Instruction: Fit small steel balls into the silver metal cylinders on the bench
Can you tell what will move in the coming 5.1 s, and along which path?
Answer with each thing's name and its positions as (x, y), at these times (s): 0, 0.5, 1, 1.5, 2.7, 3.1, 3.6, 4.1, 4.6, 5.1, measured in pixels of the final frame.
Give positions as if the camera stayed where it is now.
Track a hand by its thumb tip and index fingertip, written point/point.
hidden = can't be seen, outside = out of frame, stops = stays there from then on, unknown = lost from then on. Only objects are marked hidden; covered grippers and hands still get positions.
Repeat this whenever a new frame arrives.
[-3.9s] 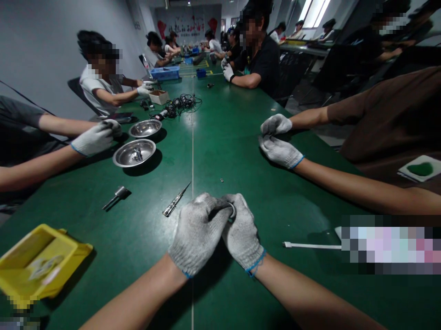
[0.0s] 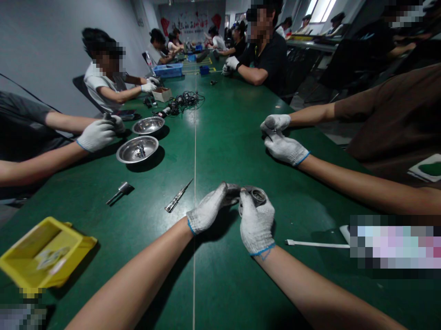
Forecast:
silver metal cylinder: (258, 196) (257, 196) (252, 196) (241, 201) (234, 204) (234, 203) (234, 201) (236, 200) (235, 202) (235, 203)
small steel ball: (224, 176) (224, 176) (224, 176) hidden hidden hidden hidden (218, 197) stops
left hand: (225, 183)/(246, 193) (219, 184)/(242, 186) (215, 195)/(218, 192) unknown
right hand: (242, 189)/(242, 191) (241, 189)/(242, 191) (235, 189)/(235, 192) (223, 196)/(225, 198) (218, 201)/(217, 206) (218, 200)/(219, 207) (218, 201)/(218, 205) (219, 199)/(219, 204) (218, 202)/(217, 205) (219, 202)/(218, 206)

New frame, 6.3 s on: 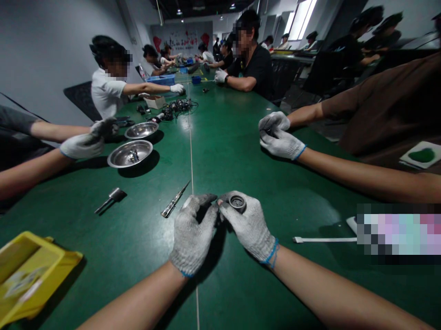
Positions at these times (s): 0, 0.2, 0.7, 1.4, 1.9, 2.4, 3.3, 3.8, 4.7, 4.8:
left hand: (215, 205)/(216, 200) (215, 205)/(218, 201) (213, 204)/(216, 203) (215, 205)/(217, 202) (214, 205)/(217, 206) (213, 205)/(215, 207) (213, 205)/(216, 206) (213, 205)/(216, 203) (211, 206)/(215, 209) (213, 206)/(216, 211)

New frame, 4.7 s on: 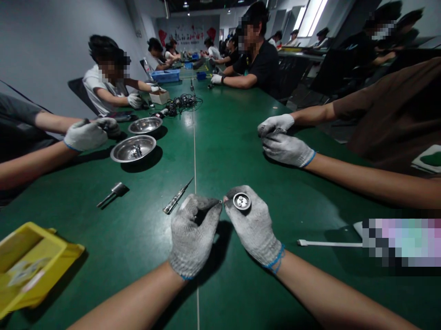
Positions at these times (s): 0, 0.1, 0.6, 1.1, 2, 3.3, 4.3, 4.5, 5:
silver metal cylinder: (241, 202) (240, 201) (236, 206) (239, 209) (238, 213) (236, 217) (235, 218) (238, 213) (239, 210)
left hand: (215, 204)/(219, 208) (216, 205)/(219, 209) (225, 202)/(229, 204) (226, 204)/(229, 205) (231, 209)/(232, 213) (225, 214)/(229, 223) (224, 217)/(229, 219) (228, 218)/(232, 215) (237, 225)/(236, 208)
right hand: (226, 198)/(228, 200) (226, 199)/(227, 200) (225, 208)/(222, 204) (225, 212)/(221, 208) (218, 215)/(217, 212) (215, 217)/(215, 219) (217, 218)/(215, 219) (219, 215)/(217, 215) (221, 217)/(222, 218)

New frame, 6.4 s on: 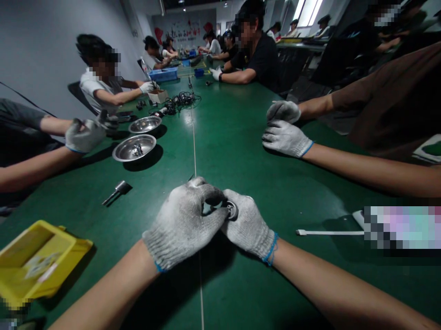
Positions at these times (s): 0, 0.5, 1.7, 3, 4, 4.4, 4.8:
left hand: (221, 204)/(225, 203) (221, 209)/(219, 209) stops
right hand: (215, 212)/(218, 214) (212, 216)/(213, 217) (215, 213)/(217, 216) (211, 217)/(208, 214) (211, 214)/(212, 214) stops

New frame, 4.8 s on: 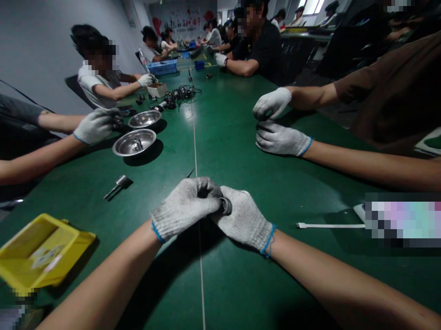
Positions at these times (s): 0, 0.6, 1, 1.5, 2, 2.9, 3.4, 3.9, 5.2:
silver metal cylinder: (224, 205) (224, 203) (222, 205) (222, 206) (224, 202) (229, 200) (236, 194) stops
left hand: (222, 205)/(222, 204) (223, 204)/(223, 202) (212, 206)/(218, 206) (208, 206)/(217, 206) (203, 187)/(208, 181) (209, 192)/(213, 199) (209, 194)/(215, 196) (213, 195)/(217, 197) (210, 192)/(214, 194)
right hand: (211, 210)/(214, 208) (214, 209)/(215, 208) (210, 210)/(214, 210) (210, 209)/(211, 210) (213, 204)/(213, 206) (214, 201)/(211, 201) (217, 194)/(217, 198) stops

